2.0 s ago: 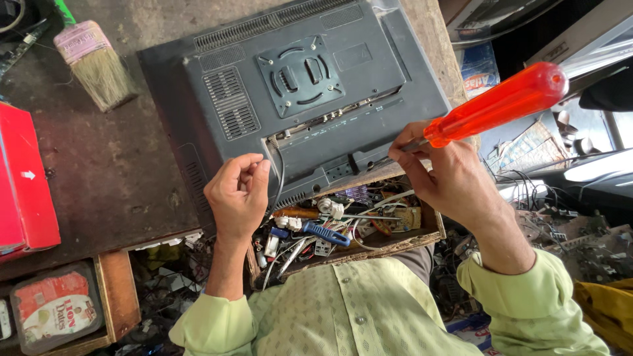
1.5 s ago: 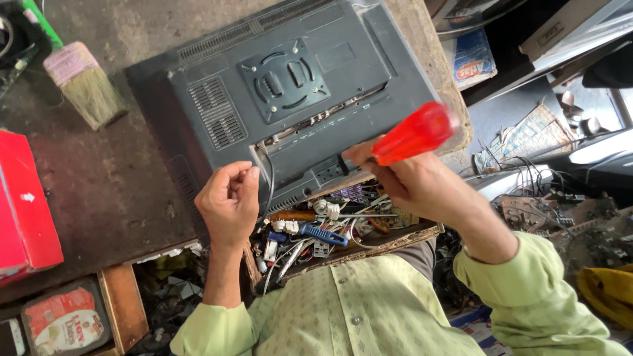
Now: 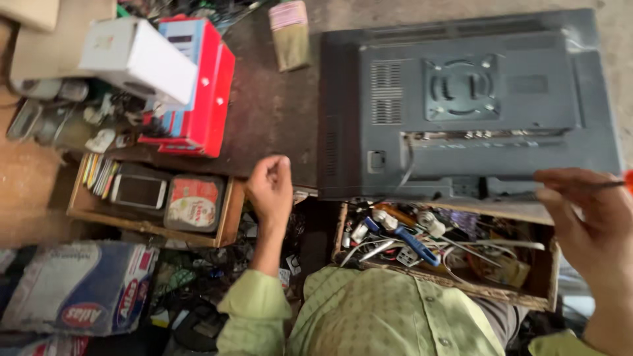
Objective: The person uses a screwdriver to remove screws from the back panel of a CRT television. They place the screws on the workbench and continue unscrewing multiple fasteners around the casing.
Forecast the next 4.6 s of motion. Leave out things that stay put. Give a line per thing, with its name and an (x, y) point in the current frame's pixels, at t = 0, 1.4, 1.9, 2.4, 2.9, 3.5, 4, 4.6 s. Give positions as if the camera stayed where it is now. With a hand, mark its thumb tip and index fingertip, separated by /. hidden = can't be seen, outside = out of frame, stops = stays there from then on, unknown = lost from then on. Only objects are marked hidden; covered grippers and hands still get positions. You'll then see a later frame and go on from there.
long screwdriver with red-orange handle: (625, 182) (620, 165) (573, 158) (585, 161) (605, 179) outside outside outside
left hand: (285, 161)/(282, 159) (313, 144)/(313, 137) (438, 234)/(437, 235) (443, 230)/(444, 229) (402, 239)/(404, 234) (416, 224)/(424, 225) stops
right hand: (543, 193)/(550, 184) (524, 189)/(530, 191) (520, 198)/(532, 187) (524, 196)/(538, 186) (527, 199)/(528, 196) (576, 265)/(613, 269) (536, 263)/(570, 262) (531, 268)/(567, 265)

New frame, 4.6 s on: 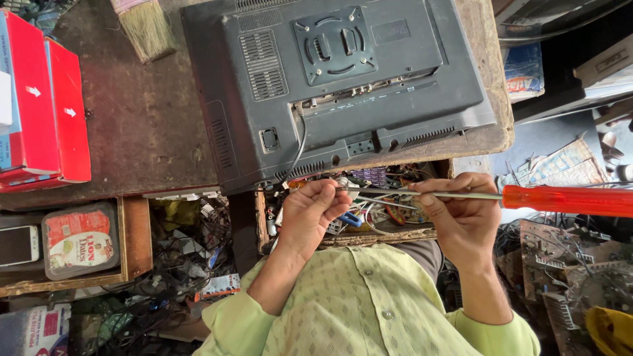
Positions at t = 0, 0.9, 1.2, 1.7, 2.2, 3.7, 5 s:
long screwdriver with red-orange handle: (519, 197) (471, 125) (417, 111) (407, 90) (401, 81) (379, 71) (399, 96)
left hand: (328, 188)/(336, 186) (320, 184)/(307, 148) (320, 185)/(308, 149) (321, 185)/(307, 150) (319, 187)/(307, 151) (440, 72)/(416, 39) (135, 137)/(132, 139)
right hand: (429, 197)/(453, 184) (384, 151)/(394, 140) (357, 148)/(359, 136) (352, 140)/(355, 132) (347, 137)/(350, 128) (350, 145)/(350, 112) (353, 134)/(347, 125)

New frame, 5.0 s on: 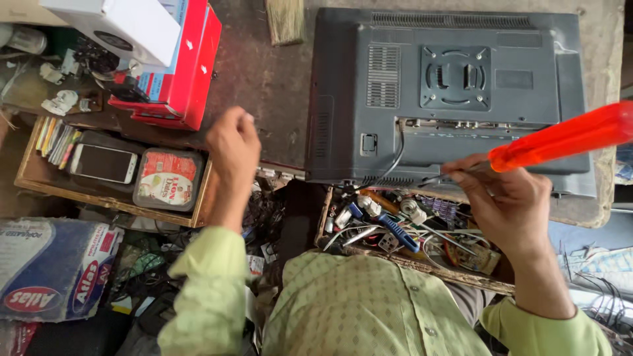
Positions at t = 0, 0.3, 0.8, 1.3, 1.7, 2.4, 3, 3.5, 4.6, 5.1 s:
long screwdriver with red-orange handle: (524, 151) (520, 167) outside outside (630, 276) (630, 281) outside outside outside (590, 70)
left hand: (249, 110)/(246, 111) (215, 65)/(214, 74) (210, 67)/(204, 67) (334, 133)/(338, 140) (412, 168)/(421, 164) (409, 177)/(418, 177) (419, 180)/(427, 177) (386, 158)/(374, 168) (382, 160)/(366, 167) (382, 160)/(366, 170)
right hand: (459, 171)/(458, 162) (457, 177)/(449, 172) (569, 236)/(576, 235) (626, 284)/(625, 286) (597, 259)/(607, 269) (540, 242)/(555, 243) (543, 235)/(571, 231) (627, 170)/outside (536, 103)/(556, 88) (503, 97)/(518, 83)

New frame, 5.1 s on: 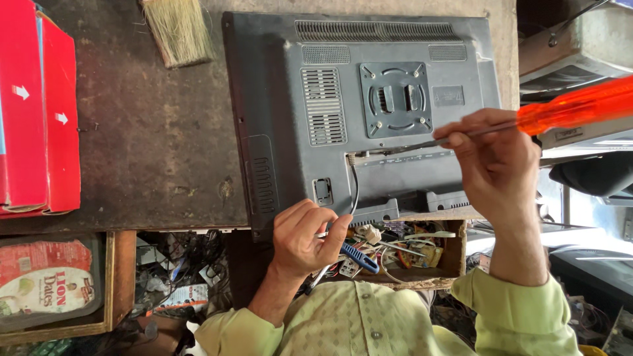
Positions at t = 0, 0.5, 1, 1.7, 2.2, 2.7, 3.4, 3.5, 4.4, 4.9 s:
long screwdriver with red-orange handle: (536, 119) (510, 121) (519, 92) (490, 109) (482, 99) (482, 96) (539, 227) (538, 227) (563, 228) (615, 137)
left hand: (346, 212)/(330, 225) (347, 209)/(333, 223) (107, 125)/(96, 119) (247, 142)/(246, 138) (372, 158)/(373, 150) (366, 155)/(368, 150) (370, 161)/(375, 159) (369, 161)/(374, 159) (380, 173)/(384, 170) (379, 170)/(376, 155)
right hand: (457, 137)/(470, 124) (427, 132)/(437, 126) (441, 129)/(449, 120) (421, 137)/(427, 133) (420, 129)/(431, 130) (423, 130)/(436, 127) (472, 202)/(489, 202) (471, 200)/(489, 200) (486, 207)/(507, 202) (533, 142)/(567, 135)

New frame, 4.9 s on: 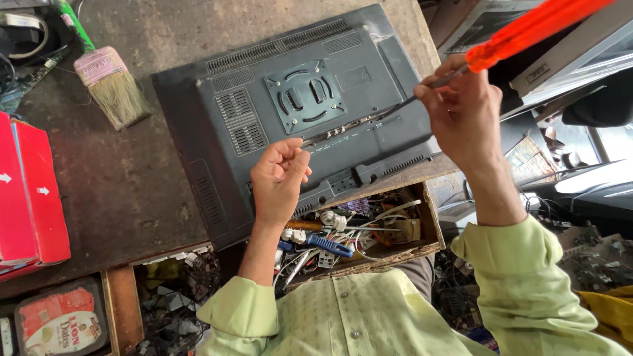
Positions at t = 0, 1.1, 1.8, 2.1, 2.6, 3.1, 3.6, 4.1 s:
long screwdriver with red-orange handle: (483, 56) (443, 50) (491, 118) (504, 125) (495, 126) (476, 125) (490, 50) (469, 58)
left hand: (305, 155)/(301, 143) (307, 155)/(304, 146) (334, 166)/(322, 153) (325, 162)/(323, 157) (330, 164)/(326, 156) (329, 164)/(326, 157) (330, 166)/(321, 148) (330, 167)/(321, 150)
right hand: (423, 86)/(443, 70) (396, 85)/(402, 77) (408, 132)/(423, 126) (415, 133)/(432, 128) (404, 140)/(422, 133) (389, 147)/(403, 132) (423, 82)/(438, 64) (409, 88)/(421, 74)

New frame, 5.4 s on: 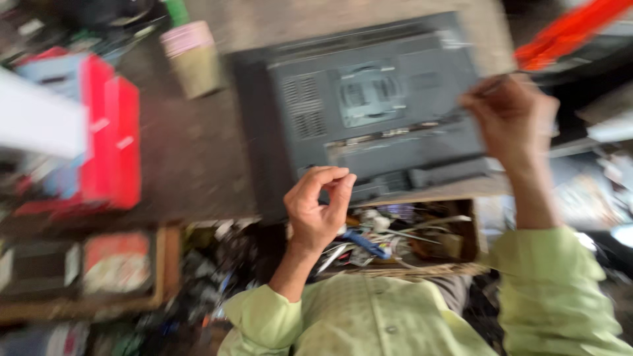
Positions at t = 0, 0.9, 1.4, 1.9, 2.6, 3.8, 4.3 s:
long screwdriver with red-orange handle: (532, 56) (539, 58) (531, 52) (527, 50) (531, 47) (543, 286) (539, 272)
left hand: (350, 179)/(343, 172) (151, 146)/(146, 143) (150, 147)/(143, 135) (210, 224)/(205, 215) (239, 218)/(228, 207) (360, 205)/(360, 201) (393, 227)/(383, 221)
right hand: (465, 93)/(479, 92) (464, 91)/(473, 85) (462, 94)/(470, 90) (466, 94)/(467, 87) (463, 94)/(473, 90) (468, 247)/(479, 249) (462, 238)/(471, 242)

